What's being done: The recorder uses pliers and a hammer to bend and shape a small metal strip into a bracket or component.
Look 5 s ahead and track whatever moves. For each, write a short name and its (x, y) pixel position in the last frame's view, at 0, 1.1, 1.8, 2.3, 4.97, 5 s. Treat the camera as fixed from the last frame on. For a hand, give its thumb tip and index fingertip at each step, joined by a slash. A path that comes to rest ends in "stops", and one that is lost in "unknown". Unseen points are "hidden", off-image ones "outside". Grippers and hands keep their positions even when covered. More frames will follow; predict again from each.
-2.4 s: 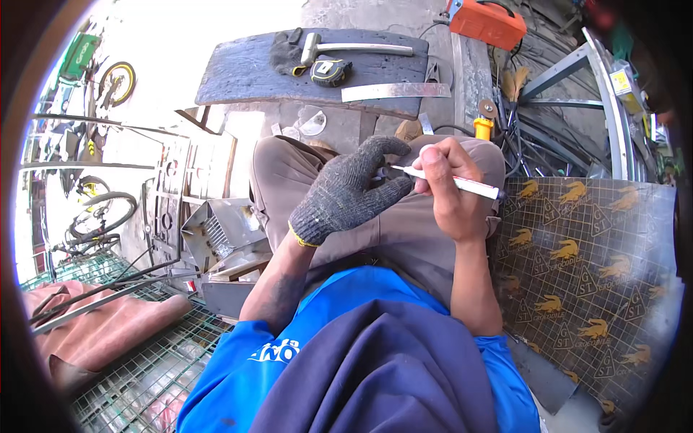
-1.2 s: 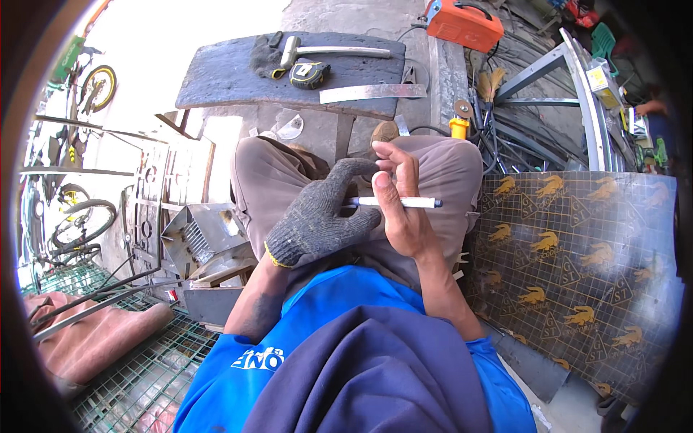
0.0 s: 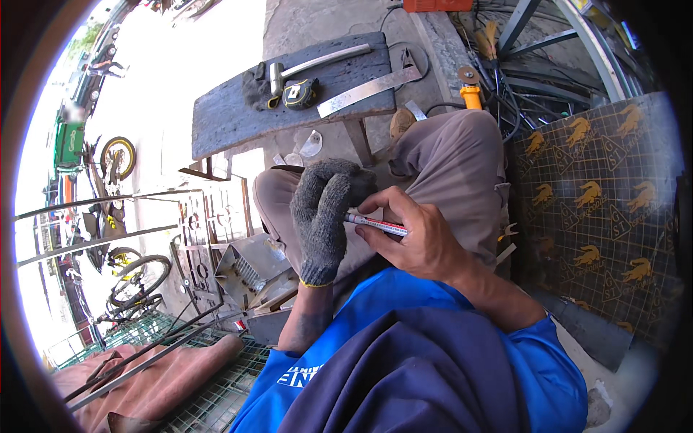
white marker pen: (376, 224) (517, 139) (502, 199) (496, 201) stops
left hand: (342, 180)/(349, 170) (369, 96)/(361, 86) (367, 95)/(365, 86) (368, 106)/(363, 98) (369, 99)/(358, 91) (368, 102)/(355, 92)
right hand: (362, 235)/(371, 214) (518, 151)/(518, 149) (501, 203)/(506, 200) (496, 207)/(501, 204) (496, 225)/(503, 236) (498, 224)/(503, 234)

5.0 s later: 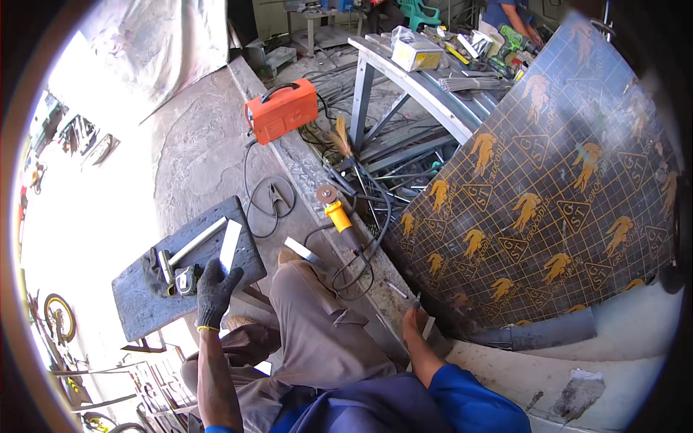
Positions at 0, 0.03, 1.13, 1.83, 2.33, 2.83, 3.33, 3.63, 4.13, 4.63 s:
long shiny metal strip: (226, 260) (225, 265) (222, 360) (225, 360) (227, 362) (235, 377) (237, 376) (234, 371) (232, 377) (236, 378)
yellow and black pliers: (416, 303) (415, 300) (299, 329) (299, 330) (296, 333) (305, 347) (305, 351) (304, 347) (306, 343) (311, 344)
left hand: (236, 275)/(226, 268) (235, 279)/(223, 270) (242, 361)/(217, 337) (248, 363)/(224, 339) (250, 367)/(227, 343) (255, 363)/(234, 344) (258, 361)/(254, 348) (252, 356)/(251, 350) (249, 359)/(244, 344) (254, 359)/(246, 345)
right hand: (405, 306)/(417, 309) (406, 304)/(416, 308) (295, 358)/(308, 348) (293, 358)/(305, 348) (292, 355)/(300, 350) (299, 372)/(306, 365) (301, 375)/(308, 363) (301, 371)/(308, 359) (304, 374)/(306, 359) (310, 377)/(309, 367)

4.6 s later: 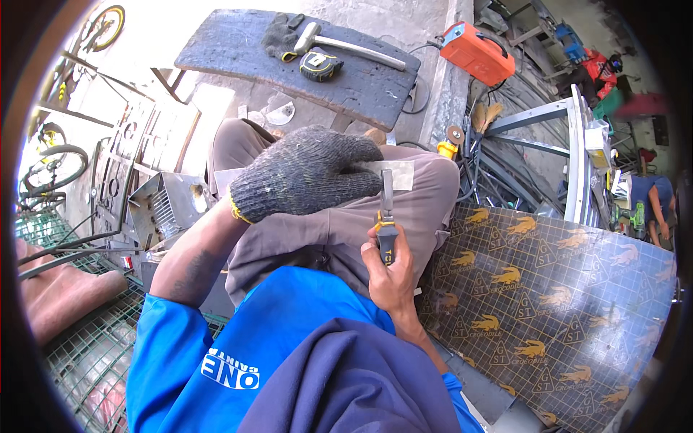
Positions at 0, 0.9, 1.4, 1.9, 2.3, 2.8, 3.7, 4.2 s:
long shiny metal strip: (316, 178) (311, 183) (307, 180) (306, 171) (306, 165) (328, 141) (345, 138) (342, 141)
yellow and black pliers: (387, 220) (382, 230) (371, 231) (361, 235) (345, 245) (358, 220) (359, 222) (352, 215)
left hand: (371, 181)/(368, 162) (356, 195)/(358, 169) (343, 199)/(347, 161) (332, 177)/(341, 161) (333, 175)/(336, 160) (361, 151)/(369, 117) (348, 191)/(372, 103) (354, 190)/(385, 113)
right hand: (368, 244)/(373, 235) (364, 260)/(367, 244) (348, 263)/(354, 248) (335, 269)/(339, 253) (309, 283)/(314, 262) (322, 260)/(320, 241) (335, 266)/(321, 225) (331, 234)/(327, 223)

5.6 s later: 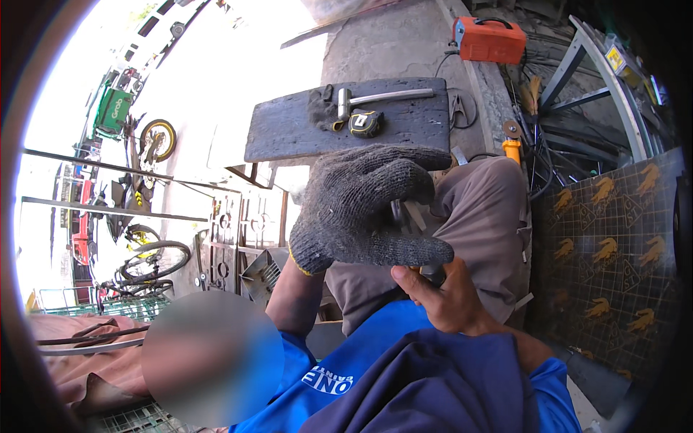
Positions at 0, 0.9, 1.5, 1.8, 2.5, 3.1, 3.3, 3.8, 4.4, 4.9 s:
long shiny metal strip: (394, 212) (396, 195) (406, 211) (406, 213) (383, 215) (385, 228) (385, 227) (391, 239) (394, 245) (397, 253)
yellow and black pliers: (427, 258) (430, 243) (451, 251) (450, 249) (449, 240) (445, 235) (446, 234) (452, 232) (450, 237) (448, 240)
left hand: (432, 251)/(417, 198) (429, 222)/(426, 160) (420, 226)/(427, 192) (420, 224)/(424, 194) (393, 230)/(391, 198) (418, 226)/(401, 204) (417, 223)/(402, 204) (407, 231)/(408, 203) (422, 227)/(419, 229) (413, 237)/(418, 229)
right hand: (397, 270)/(398, 267) (410, 260)/(413, 277) (429, 267)/(434, 274) (427, 263)/(434, 268) (437, 261)/(432, 240) (433, 250)/(444, 234) (434, 250)/(443, 239) (440, 244)/(452, 244) (442, 252)/(452, 246) (442, 254)/(452, 248)

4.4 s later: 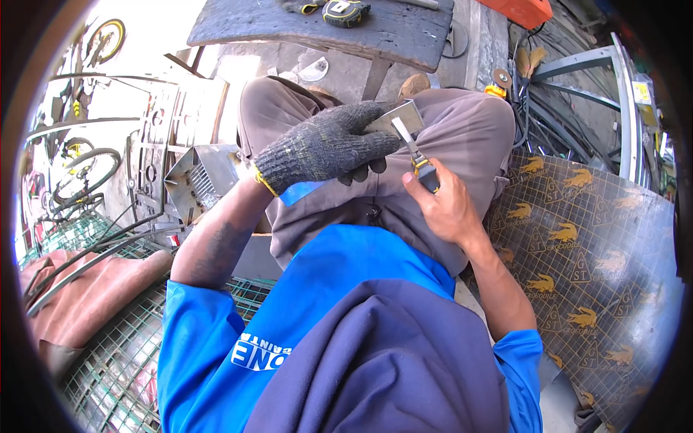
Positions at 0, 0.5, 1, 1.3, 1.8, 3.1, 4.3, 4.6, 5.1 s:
long shiny metal strip: (352, 155) (352, 166) (350, 181) (345, 185) (345, 198) (360, 125) (404, 140) (410, 139) (410, 139)
yellow and black pliers: (420, 161) (413, 164) (403, 168) (397, 167) (389, 170) (424, 192) (435, 213) (432, 215) (433, 218)
left hand: (394, 140)/(388, 142) (378, 150)/(383, 143) (375, 161)/(384, 158) (367, 167)/(373, 158) (361, 175)/(368, 171) (371, 123)/(383, 111) (410, 164)/(418, 134) (412, 165)/(414, 139) (418, 179)/(410, 145)
right hand: (407, 177)/(418, 172) (404, 178)/(415, 175) (401, 183)/(407, 175) (399, 181)/(407, 179) (398, 186)/(406, 172) (412, 222)/(387, 204) (427, 245)/(387, 226) (427, 249)/(387, 234) (429, 250)/(387, 241)

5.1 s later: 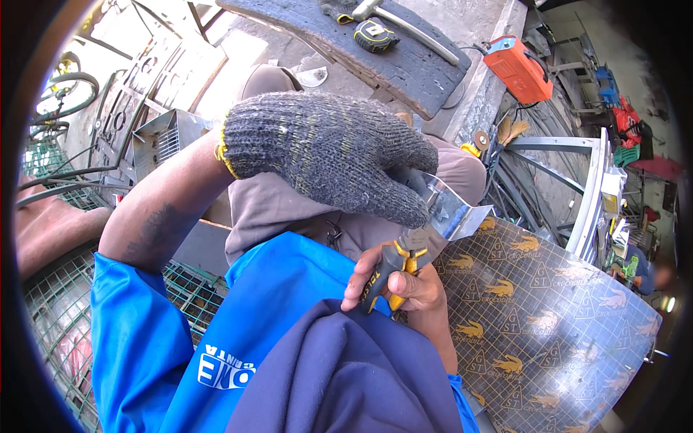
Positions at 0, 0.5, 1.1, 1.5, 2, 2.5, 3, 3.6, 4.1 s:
long shiny metal strip: (412, 181) (406, 184) (402, 200) (399, 198) (394, 205) (371, 210) (361, 219) (356, 215) (340, 196)
yellow and black pliers: (405, 253) (400, 259) (390, 262) (385, 251) (373, 240) (383, 244) (376, 243) (375, 233) (397, 242)
left hand: (413, 219)/(406, 184) (405, 223)/(406, 180) (381, 240)/(383, 179) (370, 215)/(385, 175) (357, 200)/(379, 178) (358, 279)/(377, 199) (363, 282)/(374, 204) (372, 274)/(360, 209) (355, 202)/(362, 189)
right hand: (397, 281)/(355, 264) (398, 289)/(359, 279) (357, 281)/(357, 279) (353, 260)/(353, 265) (345, 242)/(345, 244) (360, 250)/(370, 236) (362, 250)/(372, 235) (366, 240)/(375, 230) (389, 261)/(367, 259)

